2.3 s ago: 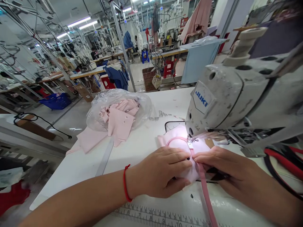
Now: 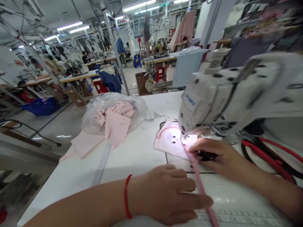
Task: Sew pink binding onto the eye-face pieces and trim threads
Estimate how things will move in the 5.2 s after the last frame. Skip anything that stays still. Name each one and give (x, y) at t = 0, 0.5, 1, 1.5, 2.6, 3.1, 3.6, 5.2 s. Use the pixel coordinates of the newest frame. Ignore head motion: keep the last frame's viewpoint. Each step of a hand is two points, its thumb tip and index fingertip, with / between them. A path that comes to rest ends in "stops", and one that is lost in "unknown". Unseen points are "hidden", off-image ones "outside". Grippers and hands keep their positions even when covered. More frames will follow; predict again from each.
pink binding strip: (196, 172) (195, 174) (195, 171) (202, 170) (195, 164) (194, 167) (194, 165) (198, 168)
black thread snips: (206, 156) (199, 165) (203, 168) (208, 166) (208, 171) (205, 169) (208, 160) (212, 161)
left hand: (202, 215)/(207, 197) (219, 224)/(214, 217) (182, 166)/(189, 150) (182, 166)/(186, 152) (182, 166)/(185, 153) (180, 164)/(185, 151) (219, 223)/(210, 215) (180, 163)/(184, 148)
right hand: (195, 154)/(190, 154) (199, 159)/(186, 158) (212, 161)/(185, 157) (215, 158)/(188, 151) (216, 159)/(188, 156) (212, 162)/(188, 158) (208, 157)/(189, 156) (215, 158)/(192, 154)

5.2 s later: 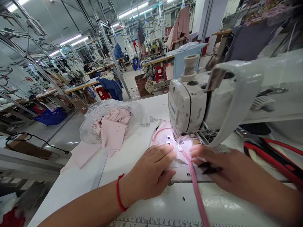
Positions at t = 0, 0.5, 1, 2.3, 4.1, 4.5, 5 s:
pink fabric piece with eyes: (169, 143) (170, 143) (170, 143) (167, 147) (175, 162) stops
pink binding strip: (193, 175) (193, 175) (186, 174) hidden (187, 192) (187, 194) (187, 195)
black thread snips: (209, 168) (227, 146) hidden hidden hidden (191, 169) (189, 169)
left hand: (174, 171)/(179, 155) (175, 173)/(180, 157) (203, 225)/(194, 217) (183, 180)/(183, 170) (179, 186)/(185, 177) (181, 186)/(184, 180) (181, 184)/(183, 178)
right hand: (213, 164)/(188, 160) (207, 140)/(210, 150) unknown

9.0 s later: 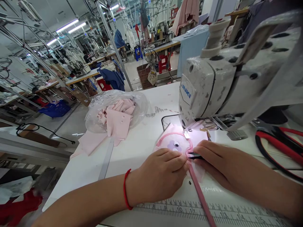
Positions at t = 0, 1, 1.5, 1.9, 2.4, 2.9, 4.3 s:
pink fabric piece with eyes: (181, 147) (181, 148) (180, 150) (180, 151) (180, 149) (179, 141) (180, 135)
pink binding strip: (194, 178) (193, 178) (193, 176) (208, 172) (205, 170) (194, 168) (198, 167)
black thread snips: (196, 156) (202, 148) (212, 158) (222, 168) (221, 164) (208, 155) (210, 161)
left hand: (187, 170)/(189, 165) (187, 170)/(190, 164) (191, 181)/(184, 180) (186, 178)/(178, 180) (186, 174)/(182, 174) (182, 161)/(186, 143) (184, 162)/(187, 141)
right hand: (197, 156)/(198, 162) (196, 148)/(195, 148) unknown

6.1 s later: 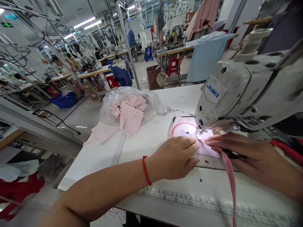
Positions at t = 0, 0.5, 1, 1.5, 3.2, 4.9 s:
black thread snips: hidden (222, 166) (221, 165) (222, 164) (219, 161) (233, 176)

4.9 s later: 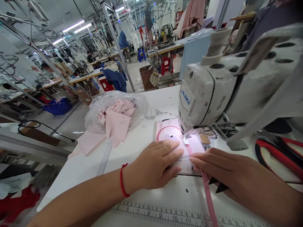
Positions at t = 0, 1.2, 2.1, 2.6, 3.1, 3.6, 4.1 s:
black thread snips: (218, 184) hidden (218, 177) (211, 179) (211, 177) (216, 176) (212, 176)
left hand: (182, 171)/(185, 151) (183, 171)/(184, 155) (183, 173)/(184, 156) (182, 171)/(185, 154) (181, 170)/(185, 152) (185, 178)/(185, 160) (183, 173)/(184, 157)

